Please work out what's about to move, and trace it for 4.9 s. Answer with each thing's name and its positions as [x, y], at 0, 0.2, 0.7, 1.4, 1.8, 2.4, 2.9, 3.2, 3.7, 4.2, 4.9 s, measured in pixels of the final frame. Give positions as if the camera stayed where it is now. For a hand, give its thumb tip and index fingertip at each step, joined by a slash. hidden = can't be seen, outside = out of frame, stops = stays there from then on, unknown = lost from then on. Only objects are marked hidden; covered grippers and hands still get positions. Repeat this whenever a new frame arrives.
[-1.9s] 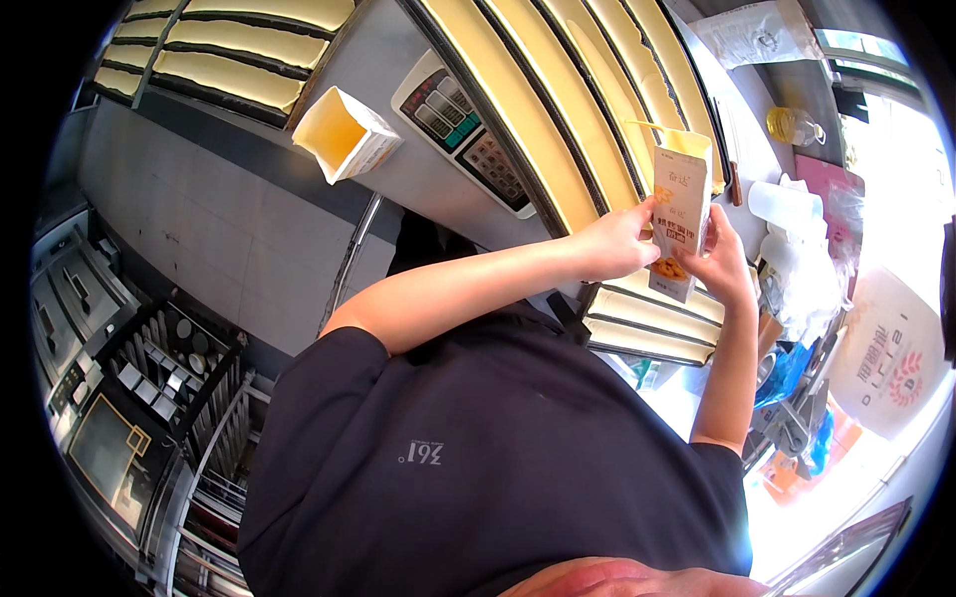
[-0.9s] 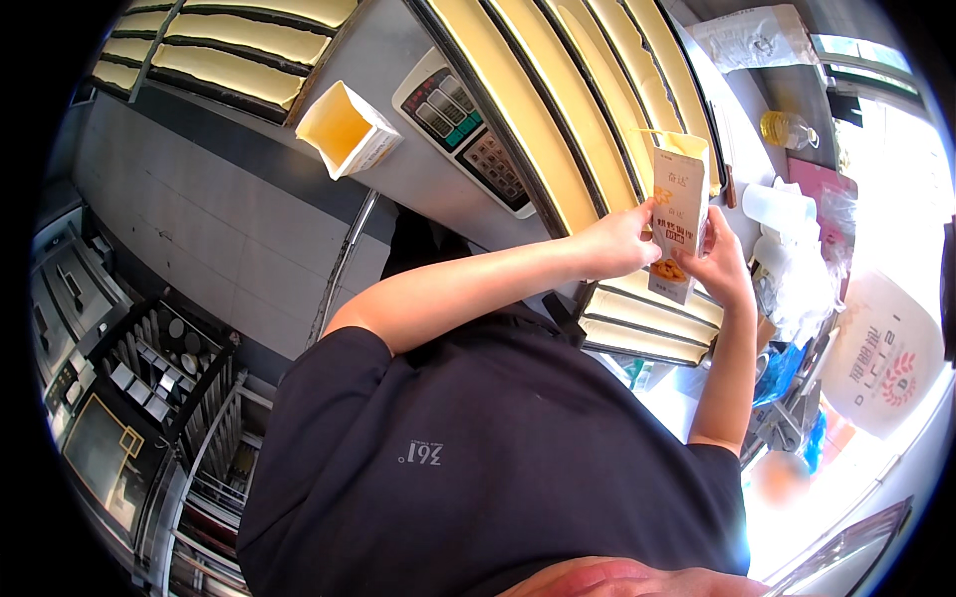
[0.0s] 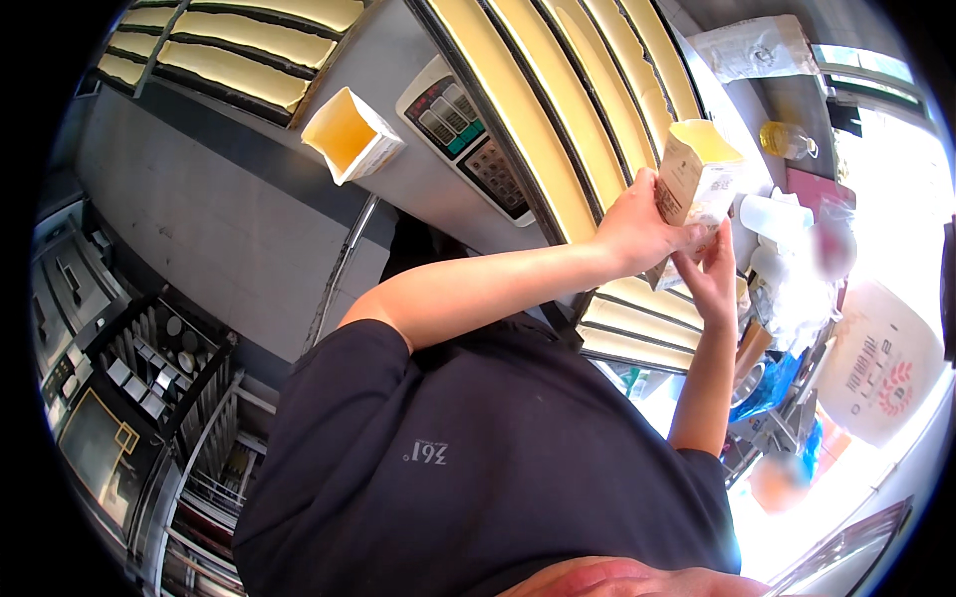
open white and yellow carton: [692, 187] [686, 187] [671, 201] [674, 199] [675, 200] [679, 200] [680, 199] [693, 192] [726, 202] [722, 207] [693, 195]
left hand: [701, 233]/[667, 192] [697, 229]/[663, 190] [688, 235]/[655, 199] [692, 233]/[660, 198] [693, 235]/[661, 201] [694, 234]/[667, 194] [696, 231]/[668, 193] [704, 235]/[677, 186] [514, 232]/[522, 226] [515, 228]/[522, 193] [668, 221]/[663, 165]
right hand: [669, 250]/[700, 202] [658, 248]/[697, 203] [665, 249]/[683, 206] [669, 247]/[683, 200] [673, 247]/[683, 203] [676, 245]/[686, 199] [677, 244]/[687, 198] [682, 242]/[698, 196] [700, 234]/[737, 198] [703, 242]/[734, 205] [689, 227]/[701, 186]

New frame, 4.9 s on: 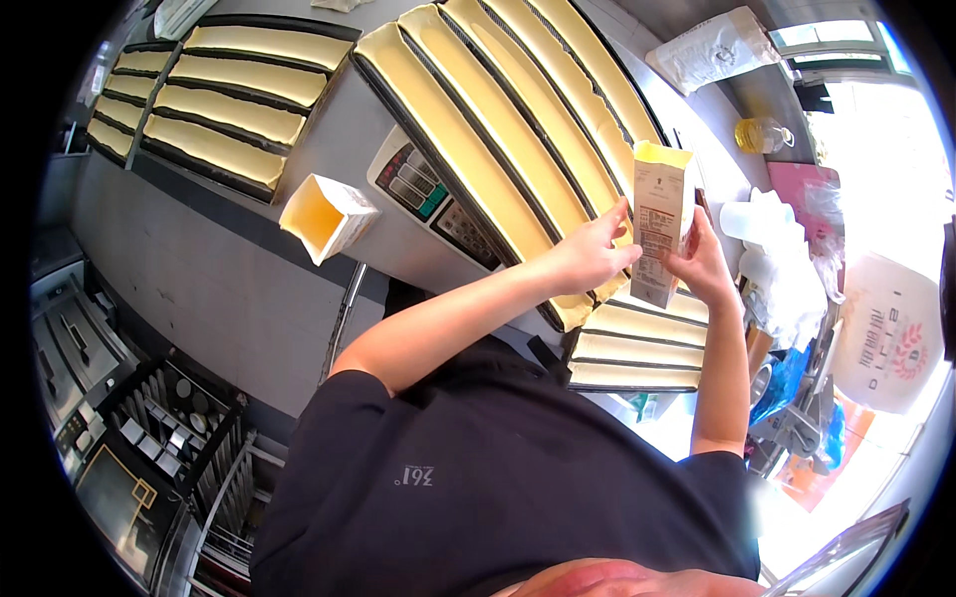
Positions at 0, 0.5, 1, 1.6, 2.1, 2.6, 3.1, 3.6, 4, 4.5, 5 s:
open white and yellow carton: [660, 221] [661, 213] [663, 216] [661, 211] [664, 207] [688, 202] [710, 235] [697, 226] [673, 209] [662, 214] [662, 208]
left hand: [636, 253]/[626, 196] [646, 246]/[645, 191] [649, 248]/[650, 196] [653, 241]/[650, 190] [654, 241]/[650, 186] [678, 231]/[667, 182] [687, 272]/[671, 212] [677, 276]/[658, 219] [672, 265]/[654, 208] [670, 260]/[648, 208] [674, 253]/[653, 205]
right hand: [661, 253]/[667, 210] [662, 248]/[667, 202] [665, 250]/[670, 206] [666, 244]/[670, 202] [667, 242]/[670, 199] [676, 246]/[690, 191] [654, 276]/[696, 232] [645, 264]/[686, 238] [659, 267]/[677, 220] [658, 263]/[669, 213] [659, 257]/[667, 209]

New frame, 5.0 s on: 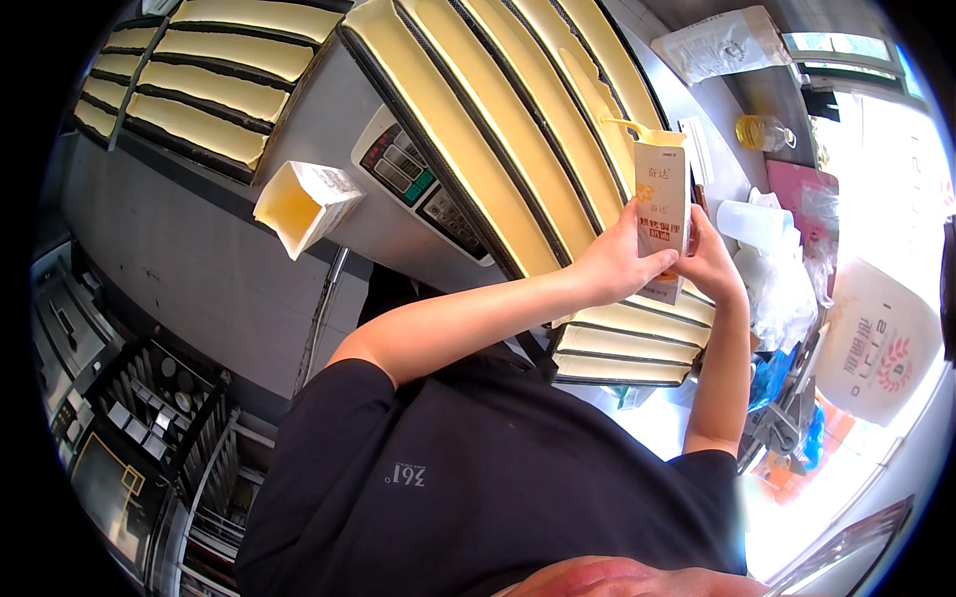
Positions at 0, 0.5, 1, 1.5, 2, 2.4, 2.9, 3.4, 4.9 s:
open white and yellow carton: [662, 206] [664, 201] [669, 194] [673, 191] [672, 195] [673, 192] [683, 183] [673, 192] [701, 168]
right hand: [655, 256]/[667, 206] [659, 249]/[668, 204] [664, 244]/[671, 201] [667, 240]/[674, 199] [667, 243]/[673, 203] [668, 243]/[674, 199] [671, 237]/[679, 193] [666, 241]/[673, 200] [687, 216]/[697, 174]

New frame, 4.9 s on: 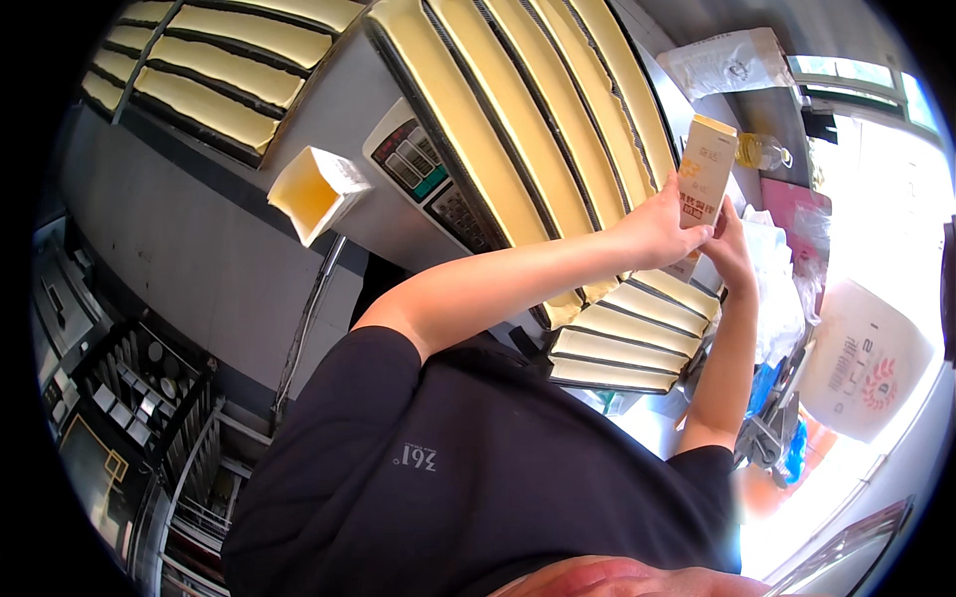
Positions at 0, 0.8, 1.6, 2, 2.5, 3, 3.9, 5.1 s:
open white and yellow carton: [704, 185] [689, 185] stops

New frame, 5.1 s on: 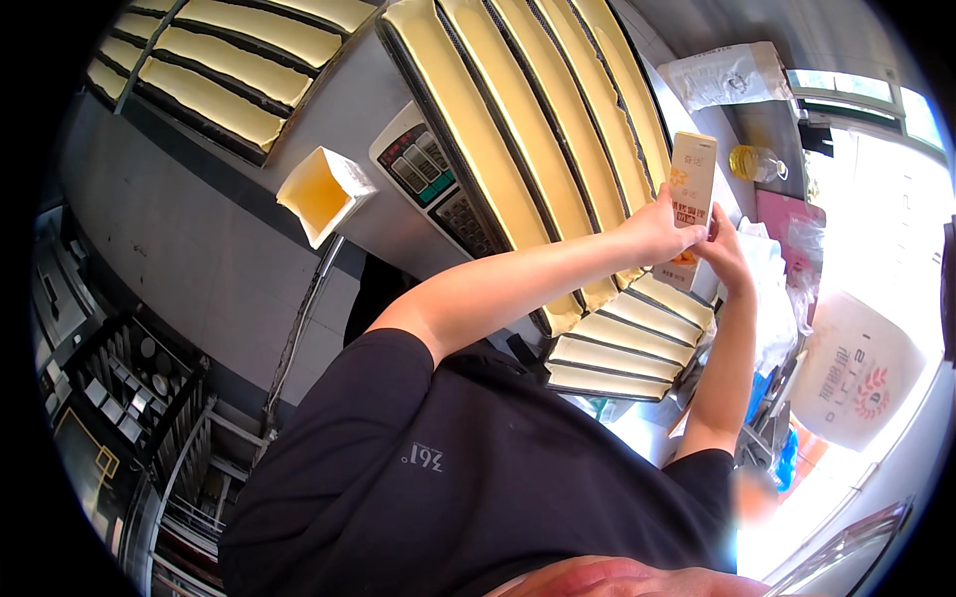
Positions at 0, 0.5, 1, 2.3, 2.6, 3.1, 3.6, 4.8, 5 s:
open white and yellow carton: [689, 200] [686, 200] [686, 198] [767, 278] [749, 298] [723, 186] [691, 142] [672, 144] [673, 146]
right hand: [682, 236]/[690, 201] [680, 234]/[687, 203] [680, 233]/[687, 202] [735, 326]/[741, 283] [721, 347]/[725, 303] [694, 247]/[717, 221] [682, 180]/[696, 155] [672, 175]/[678, 155] [673, 176]/[679, 154]

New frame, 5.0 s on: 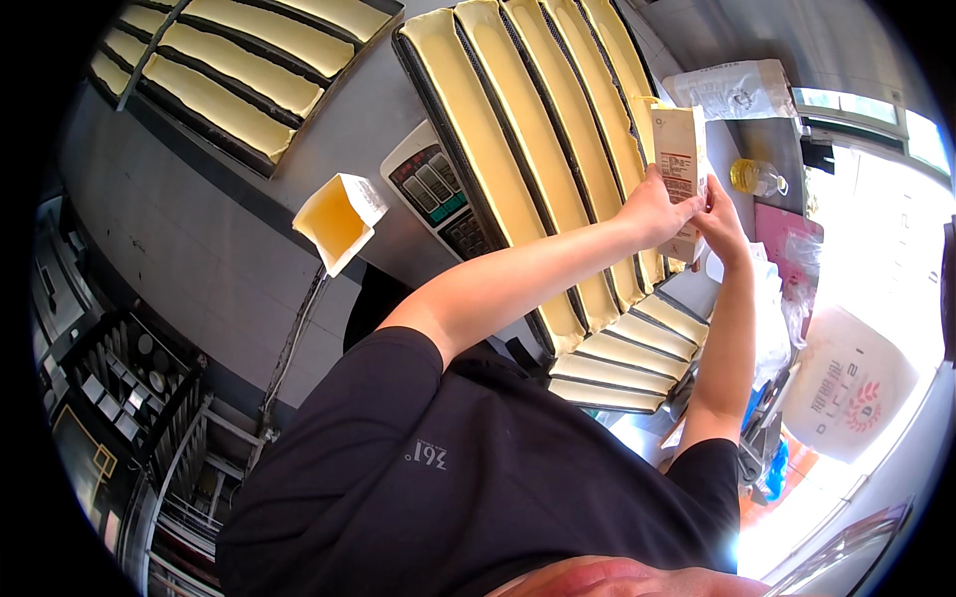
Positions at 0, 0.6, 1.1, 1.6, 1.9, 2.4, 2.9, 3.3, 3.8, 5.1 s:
open white and yellow carton: [681, 173] [705, 160] [722, 176] [765, 271] [735, 349] [730, 347] [705, 423] [651, 460] [644, 466] [629, 435]
open white and yellow carton: [339, 221] [339, 221] [339, 221] [339, 221] [339, 221] [347, 211] [419, 210] [764, 338] [722, 246] hidden
left hand: [699, 203]/[665, 177] [708, 210]/[680, 163] [719, 236]/[673, 164] [594, 317]/[609, 277] [350, 269]/[341, 249] [344, 203]/[325, 164] [372, 158]/[360, 109] [736, 304]/[745, 275] [700, 229]/[694, 191] [527, 369]/[522, 367]
right hand: [679, 203]/[685, 180] [688, 202]/[701, 174] [697, 215]/[714, 187] [722, 280]/[749, 261] [710, 334]/[740, 328] [700, 343]/[731, 339] [683, 418]/[708, 420] [631, 458]/[654, 459] [626, 468]/[644, 465] [609, 446]/[631, 433]

